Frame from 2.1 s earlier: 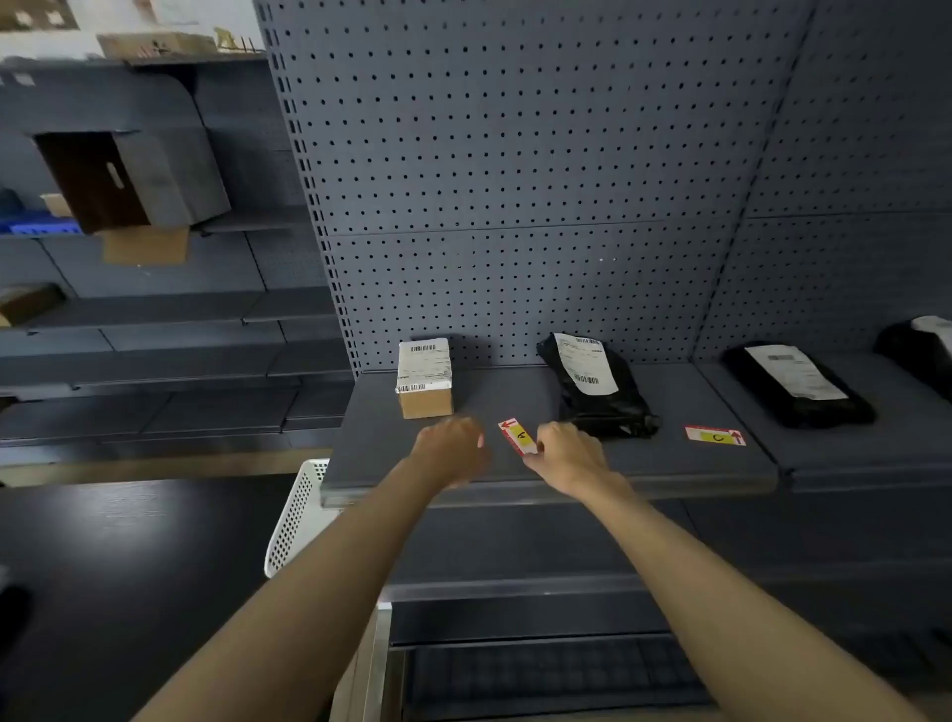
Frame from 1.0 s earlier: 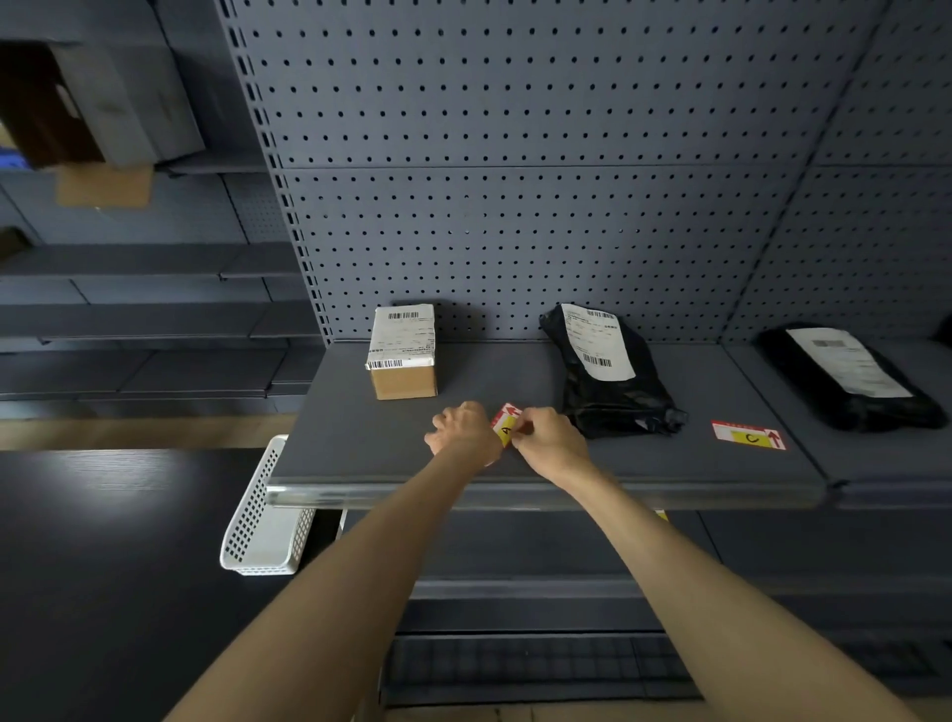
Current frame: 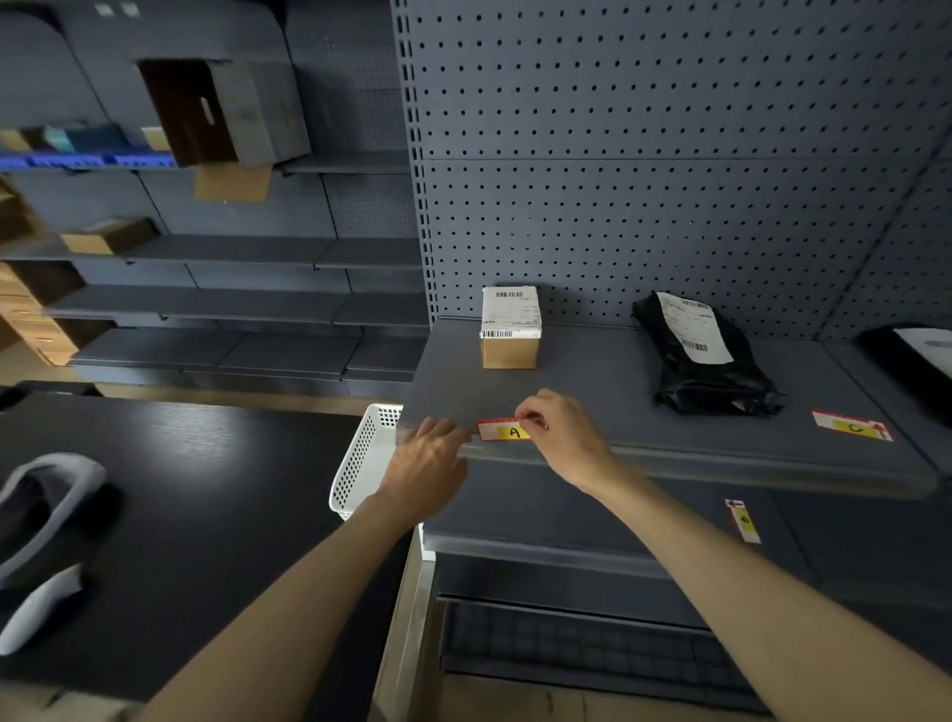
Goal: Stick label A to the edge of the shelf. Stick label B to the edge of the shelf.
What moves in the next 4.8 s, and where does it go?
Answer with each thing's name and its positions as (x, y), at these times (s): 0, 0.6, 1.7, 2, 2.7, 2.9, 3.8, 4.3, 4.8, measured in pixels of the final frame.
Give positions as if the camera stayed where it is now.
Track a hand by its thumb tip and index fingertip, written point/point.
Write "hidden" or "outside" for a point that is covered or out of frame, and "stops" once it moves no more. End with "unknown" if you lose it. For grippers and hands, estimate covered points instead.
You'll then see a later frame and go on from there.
red and yellow label B: (742, 521) (742, 521) (742, 521) (742, 521) (738, 515) (745, 518) (799, 530) (773, 460) (736, 450)
left hand: (465, 456)/(469, 439) (465, 463)/(477, 437) (662, 532)/(640, 531) (776, 544)/(755, 538) (779, 533)/(725, 515) (757, 542)/(726, 513) (784, 537)/(786, 525) (723, 494)/(715, 458) (712, 492)/(713, 457)
right hand: (522, 417)/(515, 421) (514, 413)/(509, 422) (747, 528)/(761, 542) (852, 539)/(862, 547) (809, 545)/(817, 553) (813, 551)/(819, 556) (880, 538)/(867, 534) (837, 458)/(825, 463) (786, 437)/(773, 445)

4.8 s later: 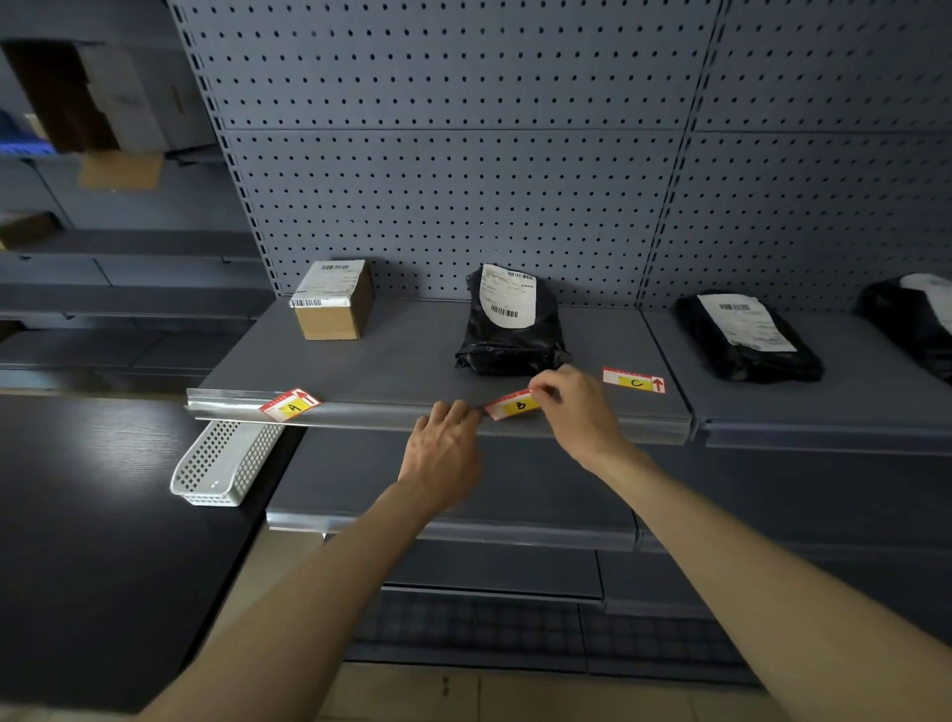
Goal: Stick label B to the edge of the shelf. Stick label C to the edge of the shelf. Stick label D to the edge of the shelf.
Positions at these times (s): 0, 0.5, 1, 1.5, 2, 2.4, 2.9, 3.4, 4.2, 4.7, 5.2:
red and yellow label C: (634, 381) (634, 381) (637, 380) (633, 386) (708, 385) (817, 408) (806, 417) (798, 430) (813, 424) stops
left hand: (472, 442)/(481, 410) (482, 431)/(481, 407) (604, 367)/(602, 365) (627, 375)/(619, 362) (697, 380)/(699, 377) (776, 430)/(773, 425) (783, 442)/(781, 423) (786, 443)/(782, 421) outside outside outside
right hand: (536, 386)/(528, 394) (535, 388)/(538, 381) (669, 376)/(672, 379) (644, 382)/(657, 371) (740, 368)/(731, 370) (862, 392)/(850, 395) (847, 404)/(838, 409) (834, 408)/(820, 406) outside outside outside

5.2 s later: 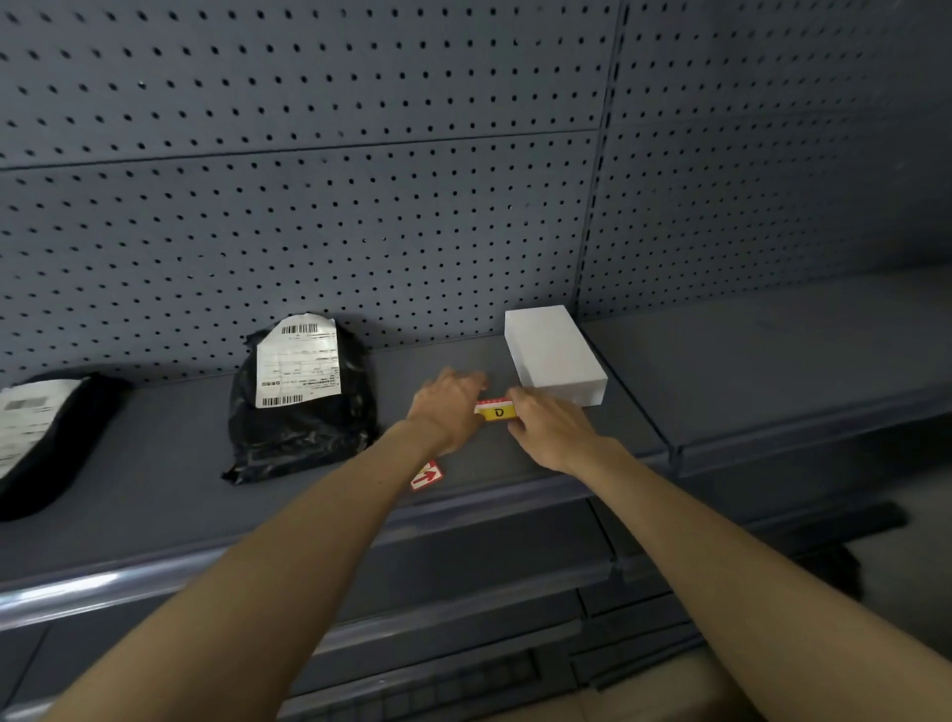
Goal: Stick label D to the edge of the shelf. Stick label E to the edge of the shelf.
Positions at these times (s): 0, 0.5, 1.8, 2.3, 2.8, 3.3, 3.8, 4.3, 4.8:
red and yellow label D: (497, 409) (455, 420) (298, 513) (298, 526) (284, 533) stops
red and yellow label E: (425, 473) (425, 473) (425, 473) (425, 473) (411, 450) (423, 461) (501, 435) (615, 448) (608, 454)
left hand: (484, 411)/(483, 383) (430, 422)/(437, 422) (213, 590)/(230, 547) (213, 565)/(229, 534) (362, 452)/(375, 434) (398, 454)/(409, 433) (471, 432)/(468, 438) (566, 494)/(556, 491) (576, 508)/(566, 487)
right hand: (512, 415)/(514, 406) (461, 414)/(463, 413) (274, 512)/(273, 515) (265, 520)/(286, 491) (395, 470)/(444, 448) (422, 474)/(435, 452) (518, 425)/(511, 424) (650, 447)/(644, 446) (638, 444)/(631, 445)

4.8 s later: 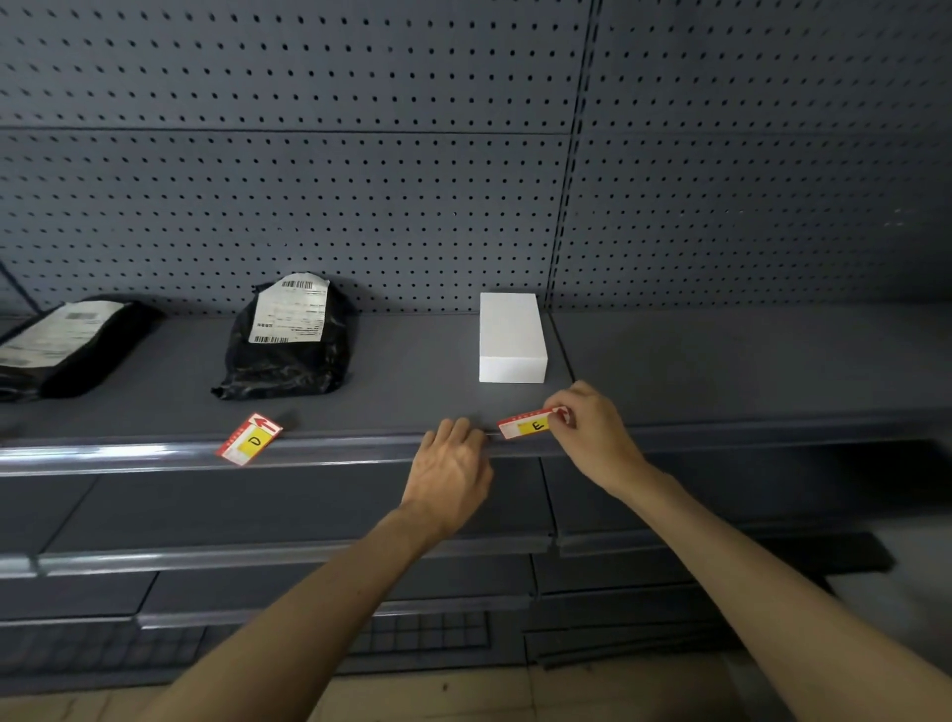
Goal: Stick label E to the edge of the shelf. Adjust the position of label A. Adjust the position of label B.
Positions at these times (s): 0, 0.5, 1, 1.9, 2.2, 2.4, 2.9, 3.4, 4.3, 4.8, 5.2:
red and yellow label E: (531, 423) (517, 438) hidden hidden hidden hidden hidden hidden hidden hidden hidden
left hand: (486, 458)/(484, 442) (484, 462)/(483, 437) (331, 414)/(318, 411) outside outside outside outside outside outside outside outside
right hand: (548, 413)/(544, 414) (532, 429)/(528, 412) (402, 397)/(429, 401) outside outside outside outside outside outside outside outside

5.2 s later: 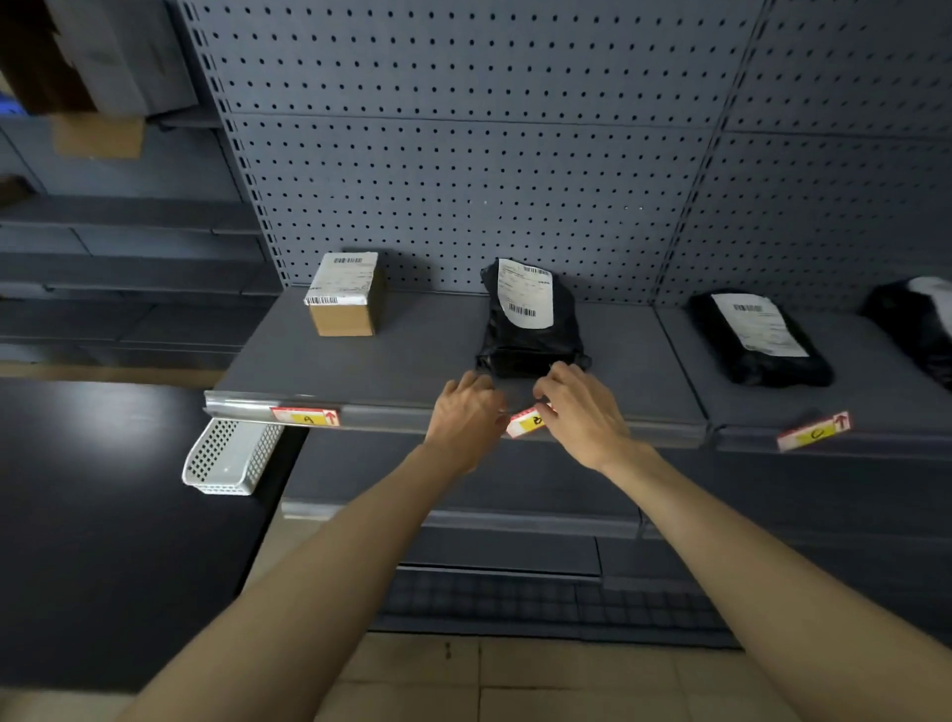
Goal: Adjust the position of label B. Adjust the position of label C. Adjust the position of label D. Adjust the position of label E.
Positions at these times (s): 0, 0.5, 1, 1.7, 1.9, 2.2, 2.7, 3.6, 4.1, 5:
red and yellow label C: (814, 432) (814, 432) (814, 432) (814, 433) (815, 434) (805, 434) (797, 445) stops
left hand: (507, 409)/(502, 403) (503, 423)/(510, 418) (510, 410)/(512, 413) (719, 401)/(708, 403) (789, 413)/(779, 412) (805, 434)/(790, 424) (784, 431)/(790, 432) outside outside outside
right hand: (537, 401)/(539, 395) (560, 406)/(557, 409) (561, 416)/(559, 420) (788, 401)/(792, 395) (859, 412)/(856, 402) (862, 421)/(853, 412) (855, 433)/(851, 436) outside outside outside

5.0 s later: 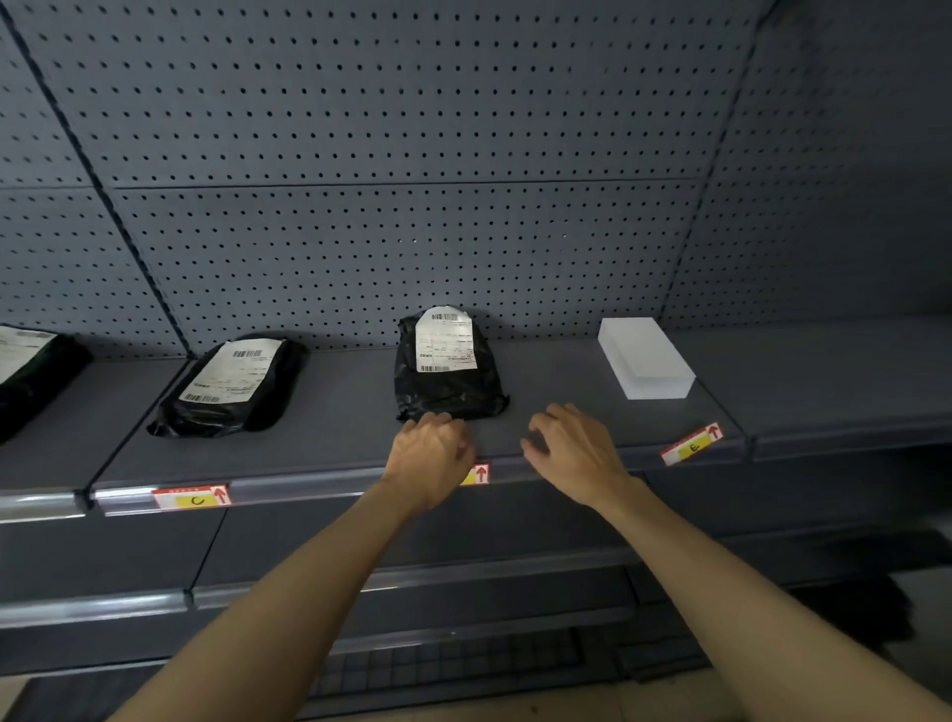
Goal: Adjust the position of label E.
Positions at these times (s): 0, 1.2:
left hand: (466, 440)/(458, 448) (673, 444)/(670, 436)
right hand: (524, 435)/(533, 429) (724, 438)/(722, 432)

